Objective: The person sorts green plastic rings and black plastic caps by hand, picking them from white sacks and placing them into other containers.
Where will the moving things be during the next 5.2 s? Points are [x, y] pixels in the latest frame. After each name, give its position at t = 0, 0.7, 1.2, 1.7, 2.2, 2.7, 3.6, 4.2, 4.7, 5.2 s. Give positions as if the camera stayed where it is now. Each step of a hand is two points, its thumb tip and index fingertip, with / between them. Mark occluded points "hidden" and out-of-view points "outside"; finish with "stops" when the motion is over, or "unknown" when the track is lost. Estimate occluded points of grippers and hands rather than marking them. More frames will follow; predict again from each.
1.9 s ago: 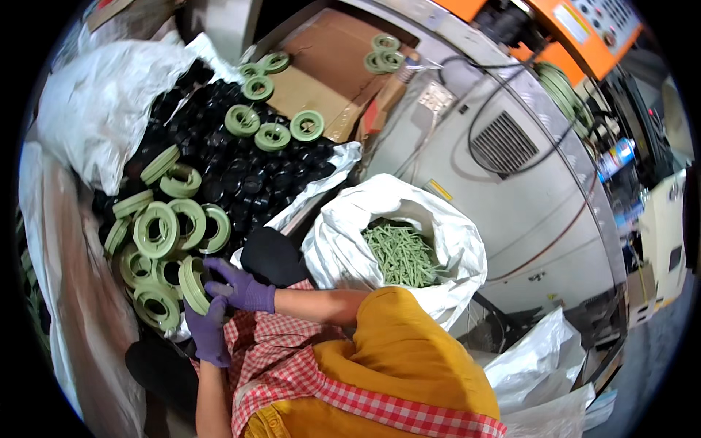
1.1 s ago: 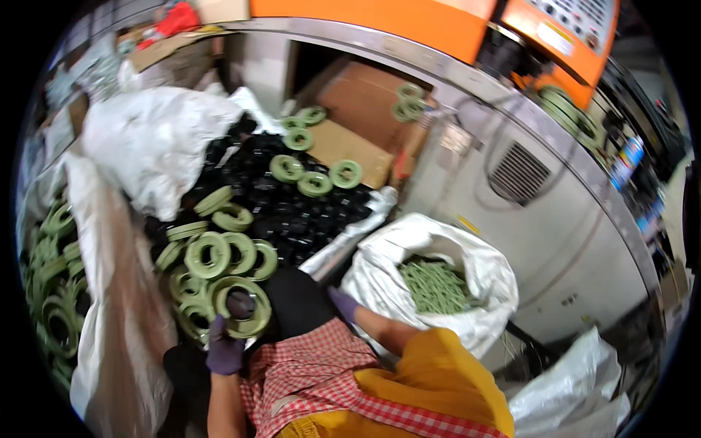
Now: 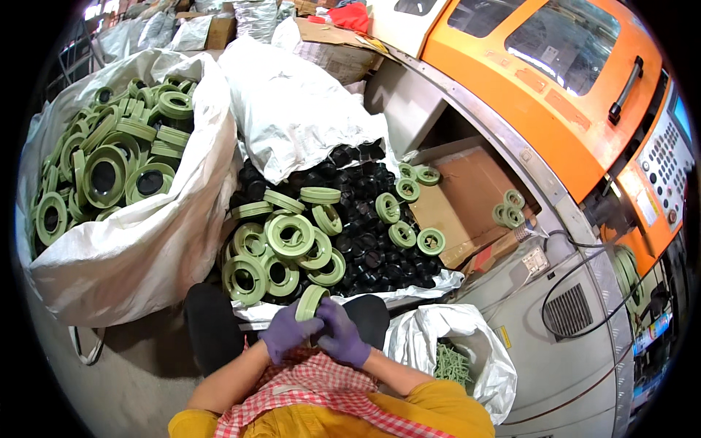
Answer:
green plastic ring: [311, 304] [312, 305] [227, 191] hidden hidden hidden hidden hidden hidden hidden
green plastic ring: [290, 234] [290, 234] [290, 234] [294, 238] [314, 302] [321, 301] [312, 299] [310, 316] [302, 293] hidden
black plastic cap: hidden hidden hidden [358, 280] [325, 310] [324, 308] [323, 305] [325, 325] [314, 295] hidden
left hand: [320, 323]/[317, 305] [323, 327]/[306, 299] [258, 236]/[254, 222] [288, 261]/[297, 239] [321, 300]/[323, 297] [327, 325]/[320, 297] [323, 314]/[315, 297] [322, 317]/[323, 313] [316, 306]/[305, 292] [273, 274]/[245, 264]
right hand: [319, 330]/[318, 310] [315, 310]/[308, 314] [353, 282]/[356, 278] [352, 287]/[362, 281] [330, 318]/[330, 313] [326, 327]/[323, 303] [326, 324]/[322, 299] [318, 331]/[316, 315] [328, 304]/[328, 304] [340, 250]/[355, 230]

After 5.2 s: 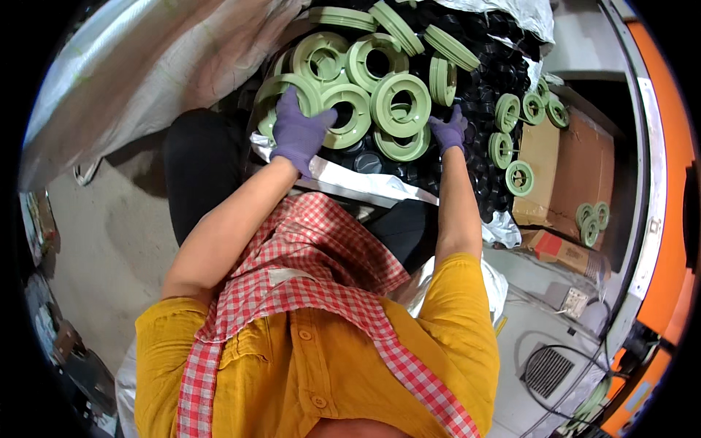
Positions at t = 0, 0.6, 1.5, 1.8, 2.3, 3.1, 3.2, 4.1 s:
green plastic ring: [287, 106] [355, 140] [347, 176] hidden hidden hidden hidden hidden
green plastic ring: [343, 115] [343, 115] [343, 115] [343, 115] [343, 115] [338, 118] [327, 118] [341, 223]
black plastic cap: hidden [408, 164] [363, 183] hidden hidden hidden hidden hidden
left hand: [332, 113]/[298, 83] [349, 179]/[344, 125] [351, 210]/[351, 178] [147, 90]/[165, 49] outside [331, 144]/[342, 127] [322, 147]/[335, 133] [361, 203]/[371, 209]
right hand: [429, 118]/[459, 107] [393, 173]/[422, 147] [375, 197]/[368, 193] [382, 190]/[380, 179] [364, 188]/[368, 176] [423, 138]/[437, 119] [413, 137]/[424, 120] [342, 253]/[348, 237]

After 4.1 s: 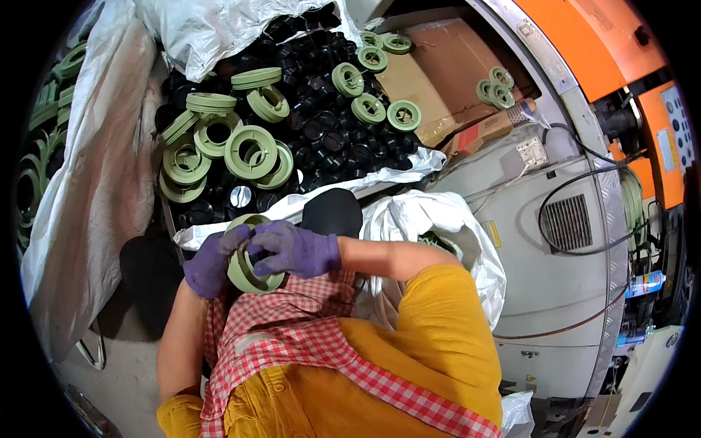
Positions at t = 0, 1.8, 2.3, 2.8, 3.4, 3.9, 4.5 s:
green plastic ring: [251, 151] [251, 151] [238, 153] [240, 241] [244, 210] hidden hidden
green plastic ring: [272, 165] [272, 165] [272, 165] [272, 165] [272, 165] [270, 163] [256, 178]
black plastic cap: hidden hidden [324, 148] [251, 238] [257, 210] hidden hidden
left hand: [242, 227]/[261, 228] [195, 141]/[198, 112] [244, 178]/[246, 162] [248, 249]/[252, 227] [254, 222]/[251, 205] [253, 164]/[250, 139] [267, 191]/[263, 178]
right hand: [271, 274]/[260, 259] [328, 145]/[340, 124] [310, 156]/[331, 142] [266, 255]/[248, 253] [270, 215]/[271, 216] [307, 169]/[302, 157] [271, 182]/[278, 166]

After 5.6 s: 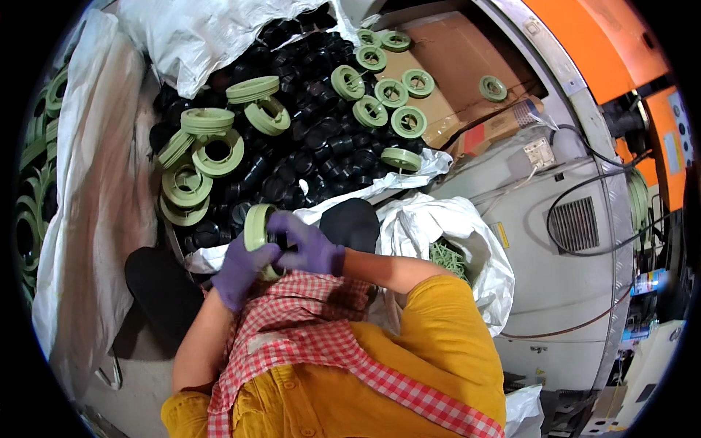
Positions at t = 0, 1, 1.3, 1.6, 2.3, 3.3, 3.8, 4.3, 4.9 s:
green plastic ring: [218, 151] [218, 154] [222, 163] [261, 196] [262, 263] [250, 225] [238, 219] stops
green plastic ring: [186, 182] [186, 182] [186, 182] [186, 182] [186, 182] [186, 182] [180, 186] [200, 172] [264, 223]
black plastic cap: hidden hidden [316, 159] [280, 197] [275, 260] [261, 219] [242, 216] stops
black plastic cap: hidden hidden hidden hidden hidden hidden hidden [296, 168] [285, 206]
left hand: [277, 252]/[273, 230] [216, 170]/[219, 150] [238, 180]/[233, 161] [278, 218]/[256, 183] [270, 242]/[273, 242] [263, 233]/[259, 217] [215, 185]/[203, 170] [217, 188]/[207, 179] [278, 243]/[268, 221]
right hand: [275, 250]/[270, 228] [309, 173]/[305, 156] [313, 166]/[317, 157] [282, 190]/[276, 179] [284, 272]/[274, 270] [272, 224]/[274, 209] [291, 180]/[296, 161] [289, 183]/[298, 177] [282, 231]/[284, 221]

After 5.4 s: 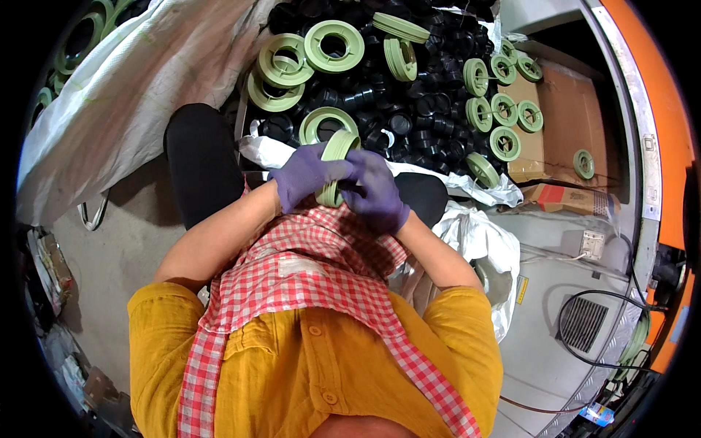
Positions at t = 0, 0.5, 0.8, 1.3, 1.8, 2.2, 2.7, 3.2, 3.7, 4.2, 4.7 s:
green plastic ring: [336, 168] [327, 181] [327, 184] [340, 153] [339, 160] [341, 132] [326, 126] [326, 126] [326, 126] [326, 126] hidden
green plastic ring: [285, 60] [285, 60] [285, 60] [285, 60] [285, 60] [285, 60] [279, 58] [309, 68] [339, 180] [346, 137] [326, 116]
black plastic cap: [349, 175] [351, 169] [351, 165] [353, 159] [353, 165] [356, 137] [329, 125] [329, 125] [329, 125] [329, 125] hidden
black plastic cap: hidden hidden hidden hidden hidden hidden [377, 137] [380, 125] [355, 186] [365, 140] [333, 115]
left hand: [350, 169]/[348, 161] [332, 180]/[340, 165] [331, 188]/[336, 179] [343, 174]/[347, 150] [346, 180]/[348, 156] [346, 158]/[345, 133] [305, 86]/[306, 61] [326, 99]/[316, 78] [353, 177]/[363, 162] [355, 163]/[348, 128] [296, 97]/[295, 81]
right hand: [350, 182]/[346, 169] [338, 195]/[330, 183] [339, 204]/[334, 195] [342, 184]/[339, 162] [345, 173]/[342, 158] [362, 161]/[361, 160] [370, 151]/[387, 129] [377, 137]/[383, 142] [352, 194]/[363, 179] [375, 156]/[368, 156] [377, 132]/[393, 119]

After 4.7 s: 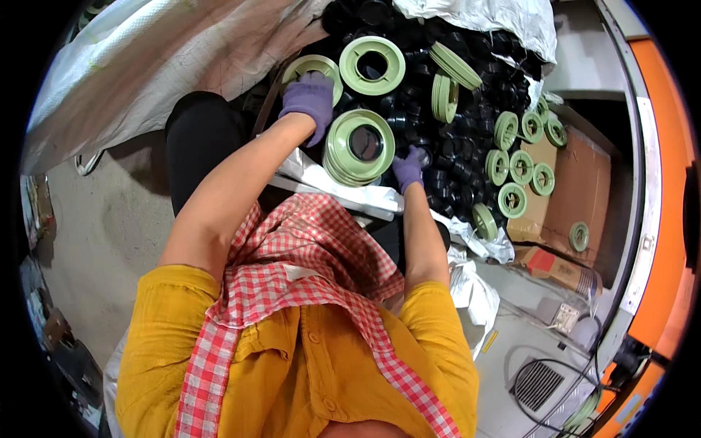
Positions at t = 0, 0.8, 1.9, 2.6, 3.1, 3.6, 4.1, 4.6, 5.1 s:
green plastic ring: [311, 81] [360, 109] [375, 179] [385, 175] [394, 236] [375, 248] [382, 229] [392, 197] [380, 146]
black plastic cap: [411, 153] [426, 158] [388, 172] [397, 178] [396, 205] [379, 218] [385, 210] [397, 191] [386, 141]
left hand: [325, 103]/[329, 85] [366, 138]/[362, 93] [376, 192]/[375, 152] [383, 175]/[384, 155] [387, 206]/[392, 199] [382, 210]/[389, 202] [386, 210]/[393, 195] [383, 215]/[389, 166] [366, 158]/[366, 127]
right hand: [395, 155]/[413, 146] [432, 155]/[435, 143] [394, 181]/[378, 186] [391, 194]/[403, 169] [392, 219]/[414, 191] [374, 234]/[372, 228] [373, 219]/[387, 195] [404, 197]/[395, 180] [388, 228]/[384, 223]

